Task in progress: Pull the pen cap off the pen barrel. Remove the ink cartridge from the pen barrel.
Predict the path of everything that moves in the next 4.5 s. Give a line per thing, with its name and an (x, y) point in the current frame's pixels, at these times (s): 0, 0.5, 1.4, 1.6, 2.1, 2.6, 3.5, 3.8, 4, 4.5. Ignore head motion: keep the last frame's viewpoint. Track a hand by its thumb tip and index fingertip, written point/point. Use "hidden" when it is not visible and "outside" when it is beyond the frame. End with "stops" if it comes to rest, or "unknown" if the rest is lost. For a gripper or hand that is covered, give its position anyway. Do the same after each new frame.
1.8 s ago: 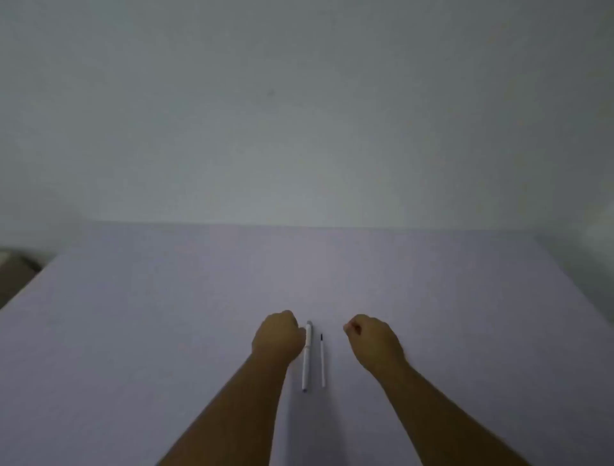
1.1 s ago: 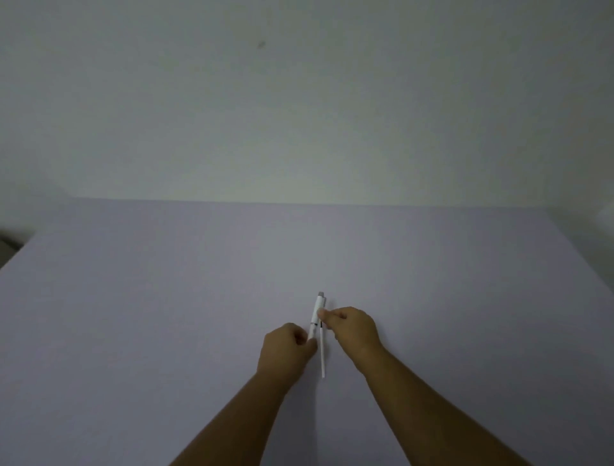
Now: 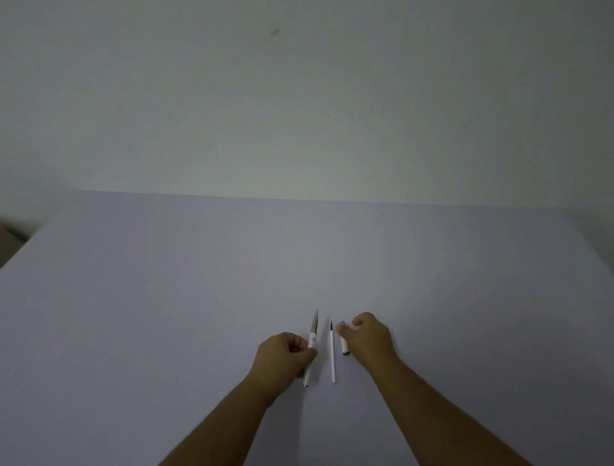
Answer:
white pen barrel: (309, 361) (319, 346) (321, 340) (321, 339) (321, 335) (320, 335) (318, 331) (303, 329) (304, 338) (309, 342)
silver pen tip section: (315, 322) (339, 319) (345, 346) (346, 347) (350, 338) (349, 335) (355, 292) (362, 330) (357, 344) (359, 342)
clear ink cartridge with dark ink: hidden hidden hidden hidden hidden hidden (334, 301) (314, 303) (314, 314) (320, 318)
left hand: (314, 347)/(310, 352) (321, 332)/(329, 339) (317, 334)/(319, 339) (317, 335)/(318, 339) (315, 333)/(321, 341) (316, 333)/(321, 340) (315, 330)/(331, 317) (300, 331)/(312, 316) (302, 340)/(312, 324) (306, 343)/(318, 327)
right hand: (339, 322)/(352, 324) (333, 308)/(329, 310) (339, 325)/(340, 325) (335, 318)/(342, 329) (337, 324)/(337, 316) (341, 324)/(335, 310) (349, 276)/(351, 269) (361, 324)/(362, 332) (358, 335)/(360, 338) (364, 324)/(361, 327)

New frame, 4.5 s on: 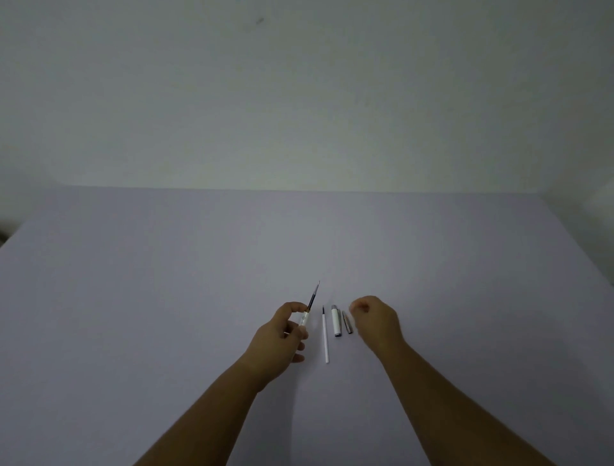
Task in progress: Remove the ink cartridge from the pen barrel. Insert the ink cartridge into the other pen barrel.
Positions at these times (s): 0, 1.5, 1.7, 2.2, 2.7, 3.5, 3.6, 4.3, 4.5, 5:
white pen barrel: (302, 323) (295, 325) (295, 329) (297, 330) (314, 326) (324, 314) (321, 313) (313, 309) (319, 307) (326, 313)
silver pen tip section: (347, 323) (347, 323) (347, 323) (347, 323) (347, 323) (347, 323) (347, 323) (351, 260) (349, 265) (346, 296)
clear ink cartridge with dark ink: (312, 301) (369, 320) (369, 320) (369, 320) (369, 320) (369, 320) (369, 320) (369, 320) (369, 320) hidden
white ink cartridge with black tip: (325, 335) (325, 335) (327, 330) (328, 301) (332, 306) (339, 299) (335, 295) (326, 287) (332, 289) hidden
left hand: (299, 324)/(310, 308) (297, 316)/(298, 308) (297, 321)/(296, 315) (299, 330)/(298, 329) (317, 325)/(319, 323) (327, 315)/(328, 314) (324, 313)/(325, 312) (316, 306)/(318, 292) (321, 307)/(324, 292) (326, 312)/(328, 307)
right hand: (354, 305)/(352, 309) (322, 331)/(332, 334) (324, 332)/(333, 333) (325, 305)/(324, 309) (325, 307)/(323, 313) (344, 301)/(340, 304) (352, 301)/(348, 306) (349, 257)/(345, 261) (348, 261)/(345, 261) (335, 289)/(336, 294)

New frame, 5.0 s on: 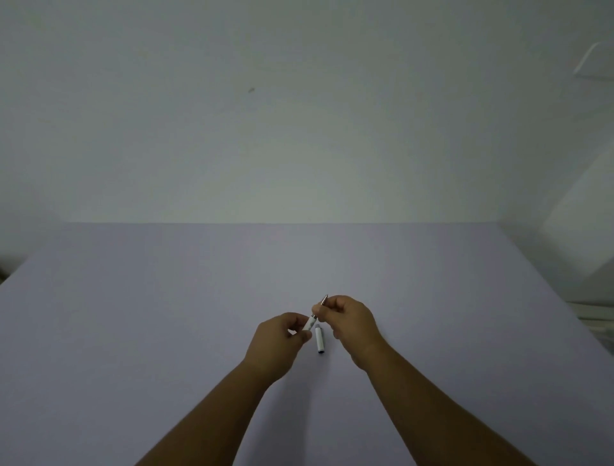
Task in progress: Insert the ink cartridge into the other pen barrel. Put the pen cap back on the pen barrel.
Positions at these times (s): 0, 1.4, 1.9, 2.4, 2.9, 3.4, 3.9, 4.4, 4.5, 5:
white pen barrel: (307, 327) (304, 333) (308, 328) (312, 326) (315, 326) (315, 324) (310, 320) (279, 341) (279, 340) (289, 341)
white pen cap: (319, 339) (319, 339) (319, 339) (319, 339) (319, 339) (319, 339) (319, 339) (319, 337) (318, 337) (314, 277)
silver pen tip section: (320, 306) (326, 321) (328, 314) (333, 312) (337, 310) (338, 308) (330, 304) (289, 307) (287, 307) (299, 306)
left hand: (308, 326)/(309, 322) (305, 329)/(308, 327) (308, 324)/(311, 322) (314, 322)/(316, 320) (317, 322)/(319, 321) (317, 320)/(318, 320) (310, 315)/(311, 314) (286, 333)/(285, 331) (285, 332)/(285, 332) (295, 334)/(298, 332)
right hand: (314, 304)/(315, 307) (316, 317)/(316, 319) (317, 311)/(316, 309) (320, 310)/(319, 309) (321, 304)/(323, 310) (323, 303)/(324, 310) (318, 302)/(316, 300) (314, 330)/(324, 327) (315, 330)/(325, 326) (316, 278)/(310, 268)

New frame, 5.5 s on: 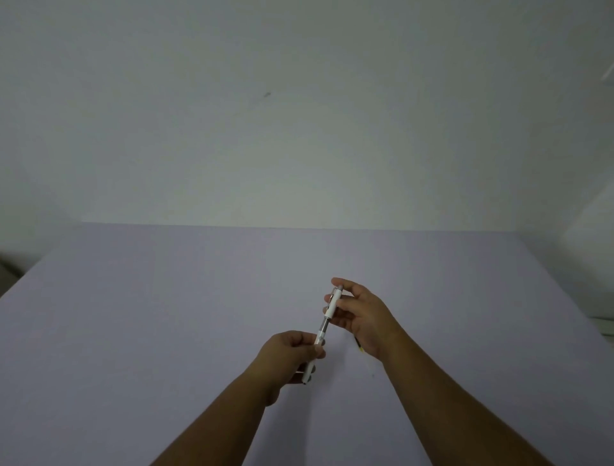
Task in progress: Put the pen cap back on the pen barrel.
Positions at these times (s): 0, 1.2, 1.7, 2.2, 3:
white pen barrel: (314, 357) (321, 349) (327, 370) stops
white pen cap: (334, 302) (323, 310) (326, 335) stops
clear ink cartridge with dark ink: (361, 349) (361, 349) (361, 347) (347, 354) (346, 354)
left hand: (318, 347)/(324, 345) (326, 338)/(326, 339) (330, 359)/(324, 355) (331, 358)/(326, 356) (330, 358)/(326, 363)
right hand: (335, 301)/(329, 285) (375, 304)/(367, 301) (366, 356)/(364, 355) (350, 365)/(349, 363) (347, 362)/(349, 361)

